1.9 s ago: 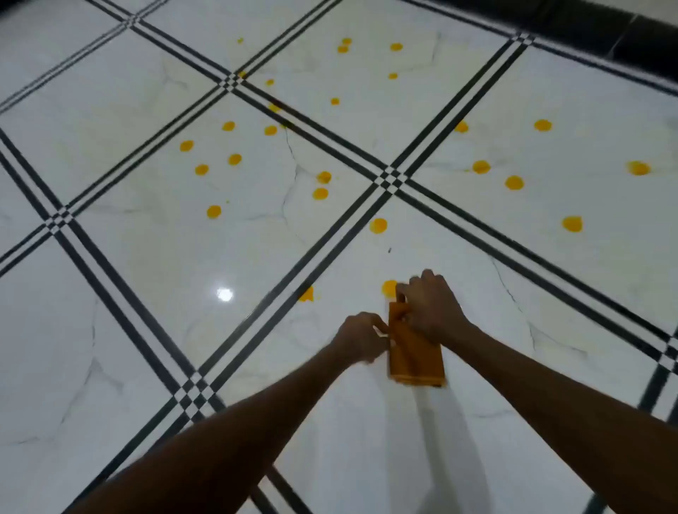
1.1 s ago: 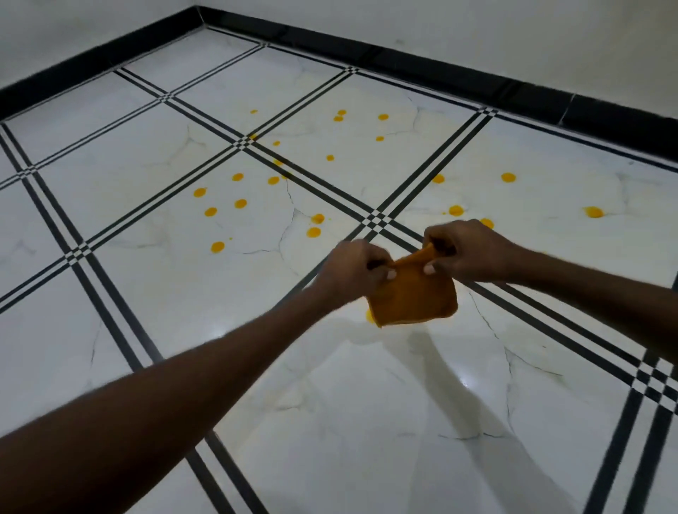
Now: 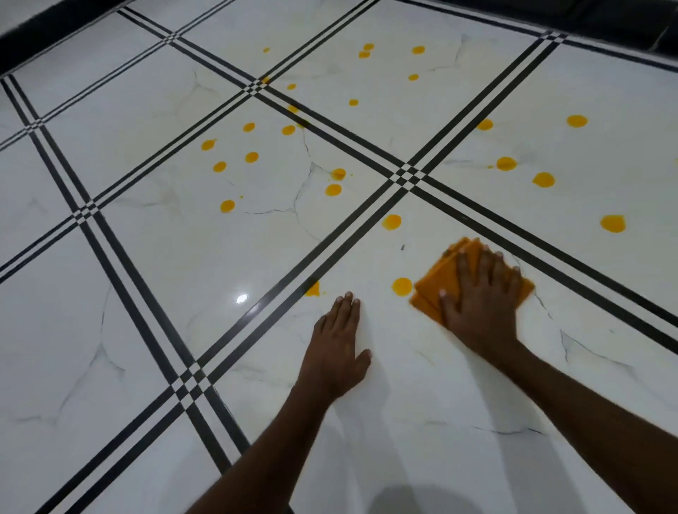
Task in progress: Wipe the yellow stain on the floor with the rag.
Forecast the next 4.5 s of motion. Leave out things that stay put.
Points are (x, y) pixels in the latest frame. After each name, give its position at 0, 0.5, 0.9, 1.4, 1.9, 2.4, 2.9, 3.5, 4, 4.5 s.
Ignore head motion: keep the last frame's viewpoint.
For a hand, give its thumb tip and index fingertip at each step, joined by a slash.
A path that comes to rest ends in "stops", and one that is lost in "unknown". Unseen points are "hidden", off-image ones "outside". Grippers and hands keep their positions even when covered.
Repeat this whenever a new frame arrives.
orange rag: (466, 284) (424, 264) (400, 276) (354, 237) (423, 248) (332, 307) (352, 317) (538, 242) (654, 268) (651, 315)
left hand: (368, 346)/(353, 298) (309, 333)/(273, 299) (284, 302)/(258, 276) (273, 307)/(256, 274) (296, 300)/(280, 270) (274, 295)/(262, 263) (280, 298)/(271, 270) (423, 301)/(414, 262) (495, 321)/(479, 266) (538, 354)/(515, 274)
right hand: (444, 293)/(467, 260) (401, 278)/(416, 243) (384, 276)/(390, 245) (336, 246)/(336, 216) (400, 254)/(410, 220) (308, 322)/(306, 279) (327, 338)/(325, 292) (515, 246)/(532, 224) (632, 254)/(664, 238) (621, 299)/(668, 277)

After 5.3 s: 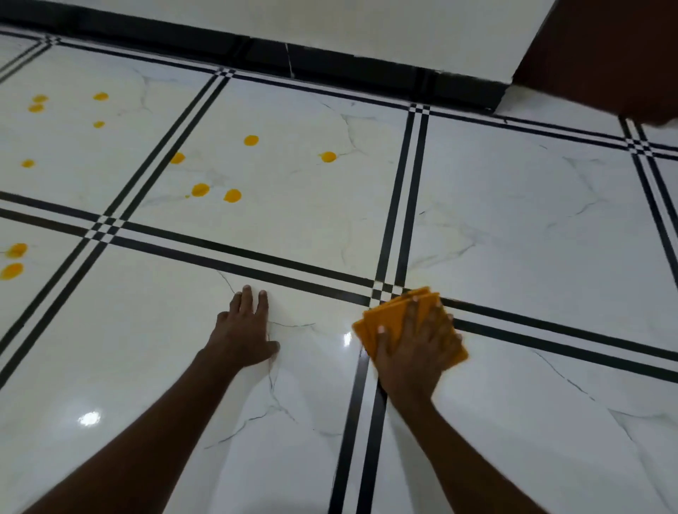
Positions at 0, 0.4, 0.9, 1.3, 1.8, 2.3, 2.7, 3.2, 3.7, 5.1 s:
orange rag: (409, 331) (344, 321) (236, 255) (287, 220) (254, 199) (221, 200) (201, 218) (162, 254) (147, 226) (50, 270)
left hand: (281, 340)/(261, 286) (231, 340)/(216, 299) (199, 284)/(171, 233) (180, 283)/(170, 223) (167, 269)/(135, 219) (136, 279)/(104, 238) (109, 294)/(66, 260) (102, 282)/(76, 254) (83, 293)/(70, 266) (5, 334)/outside
right hand: (386, 325)/(421, 302) (318, 325)/(347, 292) (215, 270)/(226, 232) (259, 214)/(293, 193) (227, 209)/(247, 185) (194, 208)/(215, 184) (179, 232)/(191, 200) (184, 225)/(204, 208) (143, 183)/(154, 180) (19, 291)/(9, 269)

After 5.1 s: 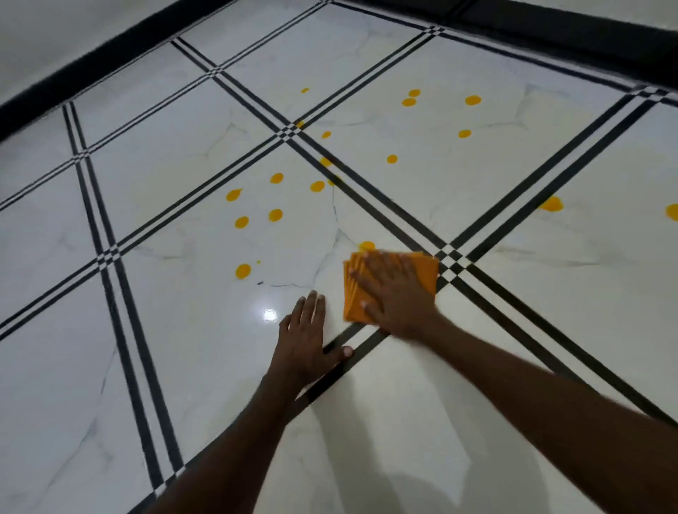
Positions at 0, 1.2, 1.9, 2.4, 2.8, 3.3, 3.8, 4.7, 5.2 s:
orange rag: (388, 288) (530, 275) (506, 263) (601, 251) (648, 239) (611, 213) (656, 219) outside outside
left hand: (349, 344)/(316, 296) (479, 317)/(441, 241) (475, 316)/(443, 245) (525, 306)/(510, 242) (518, 299)/(524, 218) (537, 279)/(538, 200) (607, 273)/(576, 205) (653, 293)/(644, 231) (625, 298)/(622, 229)
right hand: (363, 300)/(358, 270) (494, 276)/(505, 241) (476, 266)/(480, 236) (564, 250)/(572, 228) (605, 237)/(624, 212) (571, 214)/(580, 187) (617, 218)/(635, 192) (670, 260)/outside outside

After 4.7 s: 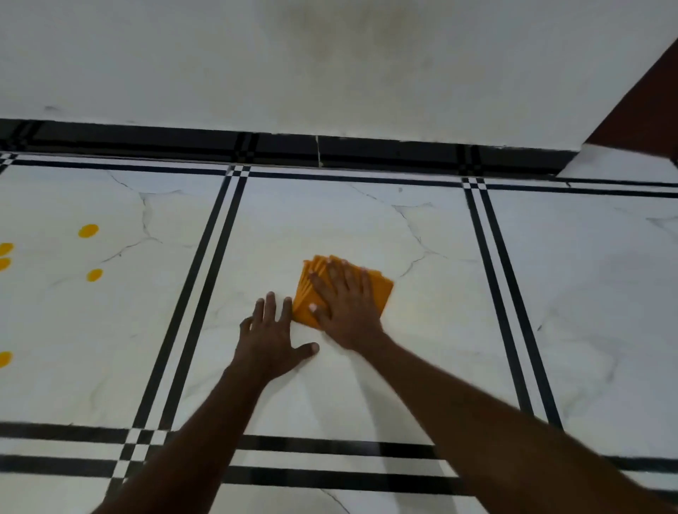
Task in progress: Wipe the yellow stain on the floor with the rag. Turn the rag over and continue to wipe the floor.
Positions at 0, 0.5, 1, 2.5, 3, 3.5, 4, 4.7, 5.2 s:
orange rag: (341, 294) (361, 273) (385, 272) (200, 377) (111, 415) (55, 461) outside outside outside
left hand: (317, 342)/(287, 292) (304, 362)/(272, 302) (297, 368)/(271, 303) (113, 456)/(66, 418) outside outside outside outside outside
right hand: (314, 304)/(319, 273) (338, 280)/(347, 254) (362, 272)/(378, 252) (169, 411)/(166, 363) (69, 471)/(66, 413) (15, 511)/(8, 455) outside outside outside

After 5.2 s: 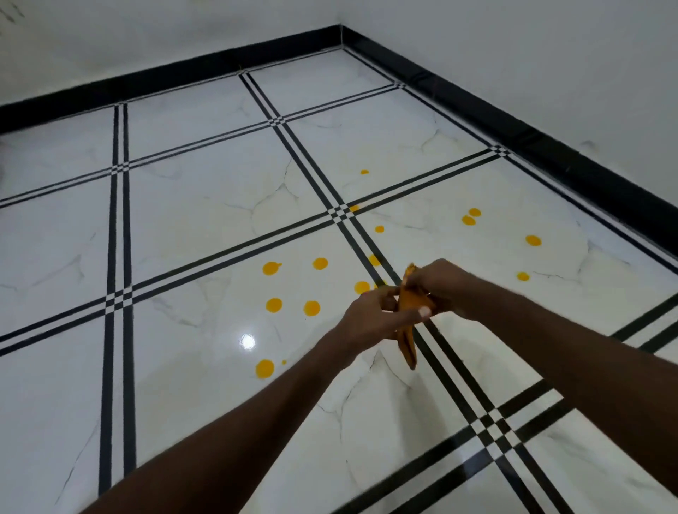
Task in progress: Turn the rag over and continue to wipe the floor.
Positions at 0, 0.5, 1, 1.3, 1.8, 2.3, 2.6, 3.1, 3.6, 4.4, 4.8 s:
orange rag: (411, 313) (455, 188) (567, 124) (472, 233) (458, 212) (471, 230) (448, 215) (388, 346) (356, 363) (328, 345) (295, 341)
left hand: (423, 311)/(410, 298) (429, 157)/(448, 171) (531, 134)/(539, 121) (484, 167)/(465, 173) (447, 159)/(433, 128) (438, 189)/(427, 183) (408, 207)/(401, 195) (344, 370)/(352, 369) (252, 336)/(223, 313) (221, 341)/(207, 316) (218, 335)/(206, 316)
right hand: (403, 281)/(408, 285) (486, 163)/(482, 159) (617, 0)/outside (530, 163)/(506, 198) (527, 158)/(522, 145) (524, 177)/(520, 167) (496, 186)/(496, 179) (429, 403)/(424, 398) (332, 379)/(344, 335) (300, 358)/(319, 319) (275, 357)/(281, 320)

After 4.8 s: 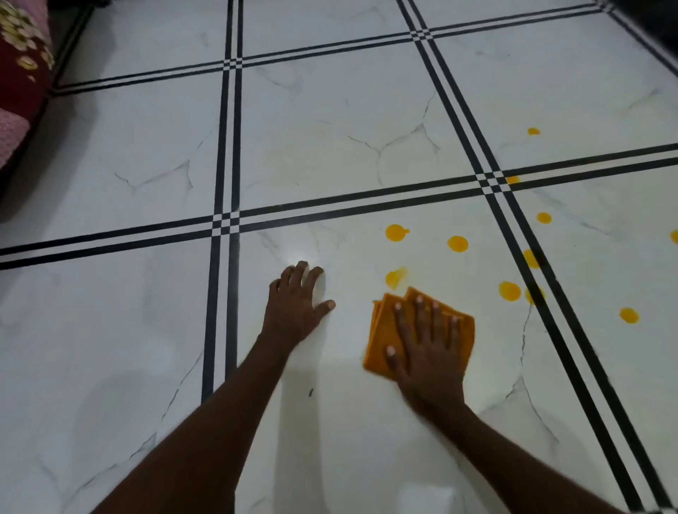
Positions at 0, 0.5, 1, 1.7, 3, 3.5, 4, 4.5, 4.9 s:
orange rag: (420, 337) (397, 324) (365, 364) (403, 233) (346, 281) (378, 268) (431, 243) (478, 264) (477, 293)
left hand: (330, 300)/(316, 271) (322, 304)/(315, 271) (310, 294)/(298, 261) (306, 284)/(296, 254) (327, 312)/(293, 254) (319, 292)/(296, 252) (370, 273)/(349, 238) (367, 285)/(351, 229) (433, 281)/(403, 255)
right hand: (393, 348)/(406, 305) (376, 334)/(381, 294) (340, 379)/(339, 333) (382, 240)/(391, 213) (331, 303)/(318, 271) (356, 283)/(353, 248) (410, 251)/(419, 219) (455, 270)/(458, 235) (454, 302)/(456, 262)

